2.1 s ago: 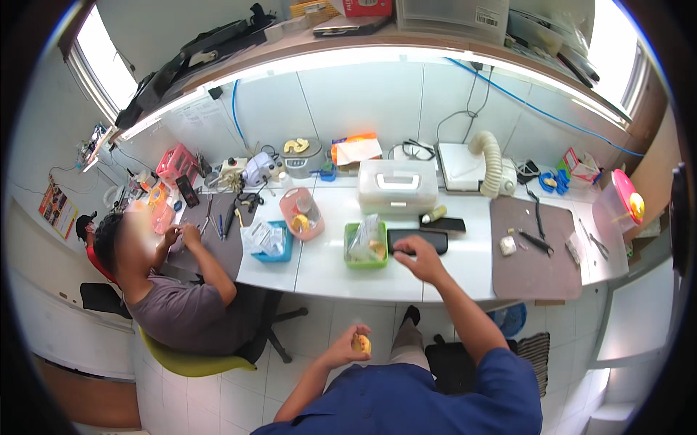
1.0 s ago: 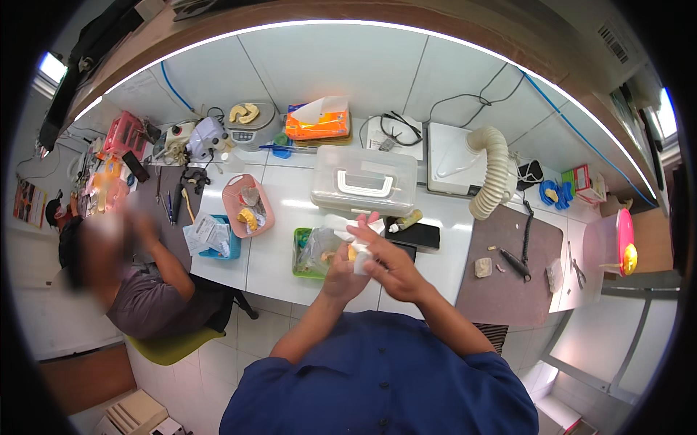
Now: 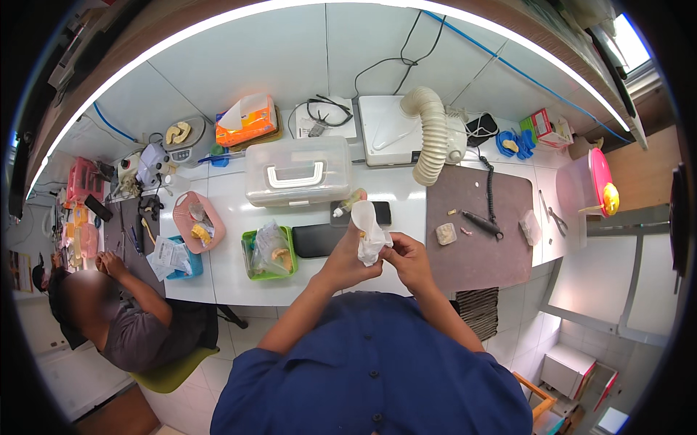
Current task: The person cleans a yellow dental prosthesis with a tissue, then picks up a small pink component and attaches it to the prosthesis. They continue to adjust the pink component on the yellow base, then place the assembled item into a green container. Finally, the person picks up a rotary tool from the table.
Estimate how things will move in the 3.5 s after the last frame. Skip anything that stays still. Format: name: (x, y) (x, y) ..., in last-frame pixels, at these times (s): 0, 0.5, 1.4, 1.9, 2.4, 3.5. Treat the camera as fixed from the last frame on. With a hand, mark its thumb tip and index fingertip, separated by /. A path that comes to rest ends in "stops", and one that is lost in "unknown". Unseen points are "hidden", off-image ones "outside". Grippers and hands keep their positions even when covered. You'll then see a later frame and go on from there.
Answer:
yellow dental model: (353, 239) (355, 238) (378, 240) (380, 238) (377, 243) (368, 233)
white tissue: (369, 233) (404, 207) (388, 209) (400, 199) (416, 205) (385, 216)
left hand: (381, 264)/(359, 201) (347, 248)/(366, 199) (389, 251)/(368, 194) (386, 257)/(373, 220) (385, 264)/(376, 226) (389, 249)/(372, 223)
right hand: (380, 246)/(376, 237) (416, 230)/(419, 213) (389, 237)/(383, 227) (400, 230)/(394, 221) (405, 234)/(408, 226) (386, 242)/(392, 236)

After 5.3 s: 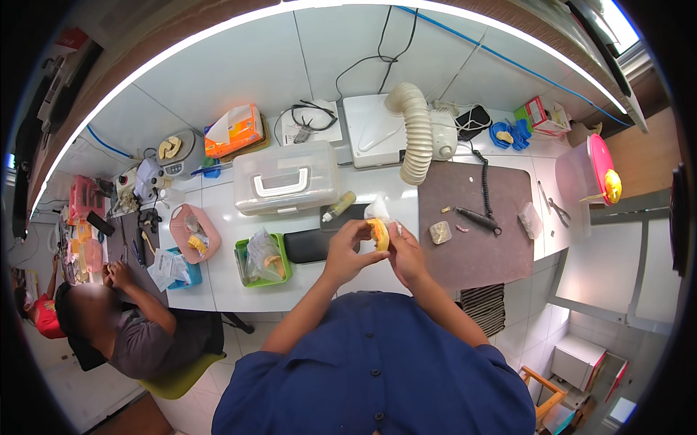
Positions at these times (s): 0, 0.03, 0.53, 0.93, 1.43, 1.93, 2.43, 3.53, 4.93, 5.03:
yellow dental model: (378, 234) (377, 233) (361, 227) (347, 234) (357, 226) (387, 240) (388, 243) (385, 251) (374, 240) (382, 240)
white tissue: (378, 210) (376, 206) (395, 230) (361, 209) (376, 234) (411, 224) (422, 224) (407, 245) (471, 219) (479, 232)
left hand: (385, 254)/(373, 221) (387, 253)/(374, 220) (365, 249)/(368, 216) (350, 245)/(364, 215) (360, 247)/(362, 211) (384, 259)/(385, 219) (383, 260)/(385, 218) (388, 272)/(384, 228) (363, 254)/(382, 230) (379, 256)/(387, 228)
right hand: (401, 221)/(384, 217) (395, 222)/(378, 219) (416, 222)/(401, 223) (369, 245)/(357, 218) (379, 234)/(365, 227) (410, 232)/(398, 225) (414, 242)/(408, 228) (400, 256)/(395, 245) (466, 233)/(473, 215) (443, 239)/(446, 221)

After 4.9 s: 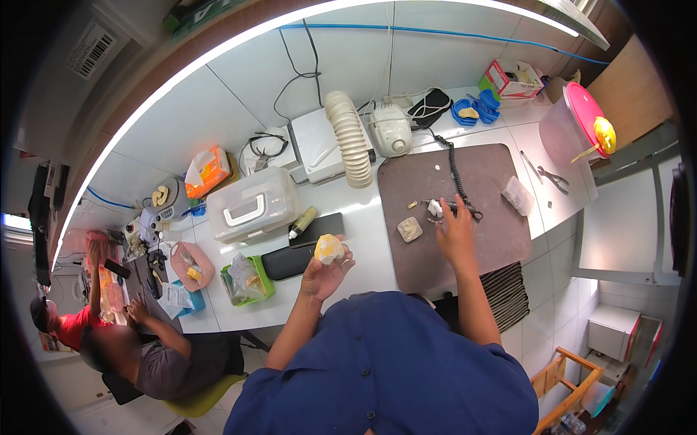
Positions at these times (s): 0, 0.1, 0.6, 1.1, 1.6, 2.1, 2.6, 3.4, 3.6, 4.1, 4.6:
yellow dental model: (329, 249) (339, 248) (371, 259) (368, 258) (357, 251) (347, 253) (340, 253) (335, 266) (334, 265) (331, 270) (328, 275)
white tissue: (436, 209) (446, 221) (446, 221) (463, 222) (454, 229) stops
small pink denture piece: (432, 221) (432, 221) (432, 221) (432, 221) (432, 221) (432, 221) (432, 221) (436, 217) (428, 211) (356, 257) (339, 263)
left hand: (317, 264)/(340, 238) (334, 264)/(345, 235) (368, 258)/(376, 245) (348, 244)/(374, 245) (329, 243)/(359, 235) (327, 248)/(347, 237) (322, 250)/(342, 236) (329, 278)/(336, 249) (336, 291)/(333, 243) (337, 297)/(329, 244) (340, 304)/(327, 248)
right hand: (440, 224)/(443, 204) (410, 236)/(413, 217) (376, 264)/(372, 249) (468, 228)/(468, 217) (407, 244)/(406, 234) (359, 272)/(353, 267) (353, 271)/(344, 266) (440, 223)/(439, 211) (426, 221)/(424, 213) (359, 266)/(360, 256) (343, 274)/(344, 267)

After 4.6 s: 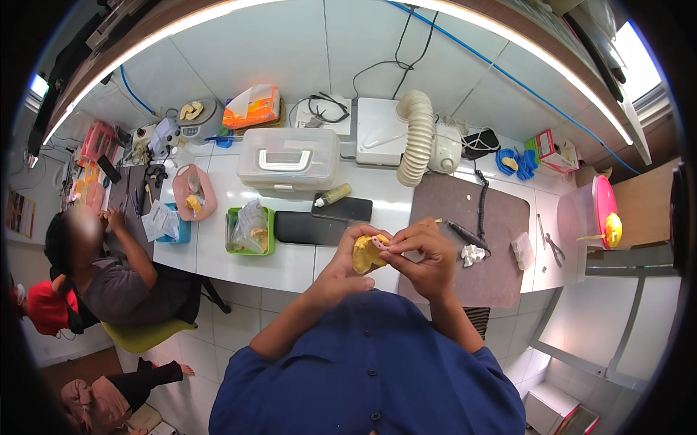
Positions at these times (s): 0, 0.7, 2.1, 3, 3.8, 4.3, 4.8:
yellow dental model: (369, 252) (372, 253) (367, 250) (366, 251) (363, 244) (362, 240) (358, 237)
small pink denture piece: (380, 245) (400, 248) (383, 242) (376, 241) (374, 237) (367, 237) (363, 236)
right hand: (383, 257)/(391, 249) (404, 254)/(408, 235) (388, 249)/(394, 241) (383, 247)/(386, 239) (381, 245)/(382, 235) stops

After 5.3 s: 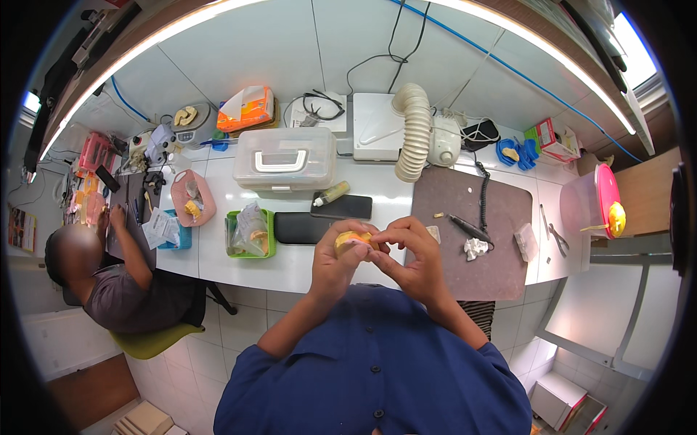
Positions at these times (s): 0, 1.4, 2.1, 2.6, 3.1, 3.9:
yellow dental model: (352, 240) (365, 242) (362, 252) (369, 246) (369, 248) (361, 242)
small pink denture piece: (358, 243) (371, 232) (375, 252) (381, 242) (379, 236) (367, 230)
left hand: (361, 246)/(366, 232) (366, 246)/(378, 224) (364, 257)/(381, 242) (373, 268)/(384, 230) (371, 276)/(381, 223) (367, 267)/(363, 215)
right hand: (370, 258)/(374, 239) (380, 258)/(377, 237) (380, 254)/(389, 237) (384, 250)/(388, 239) (385, 245)/(385, 228) (379, 243)/(382, 227)

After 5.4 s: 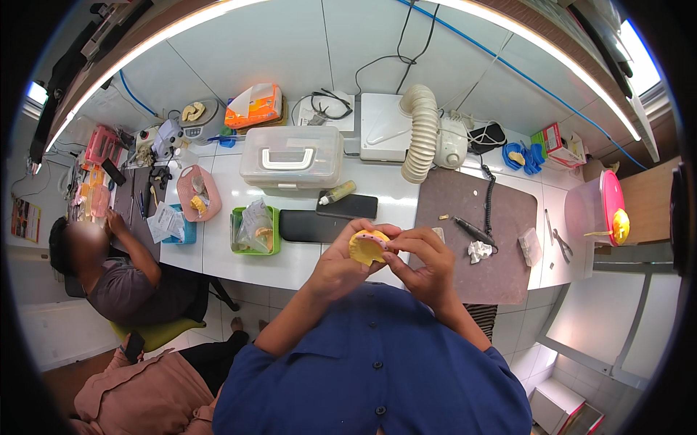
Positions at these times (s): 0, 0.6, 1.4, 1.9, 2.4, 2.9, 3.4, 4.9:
yellow dental model: (368, 247) (368, 251) (375, 247) (376, 247) (376, 250) (376, 250) (377, 251) (361, 260)
small pink denture piece: (375, 239) (373, 235) (383, 234) (385, 235) (385, 237) (385, 237) (385, 238) (371, 263)
left hand: (367, 268)/(373, 226) (371, 270)/(380, 230) (375, 260)/(385, 223) (367, 252)/(387, 228) (371, 260)/(387, 227) (365, 263)/(387, 229) (361, 264)/(387, 232) (370, 248)/(366, 239)
right hand: (388, 255)/(392, 245) (386, 255)/(375, 237) (395, 247)/(395, 236) (396, 247)/(397, 241) (396, 249)/(395, 240) (396, 249)/(395, 240) (397, 249)/(396, 242) (375, 274)/(376, 267)

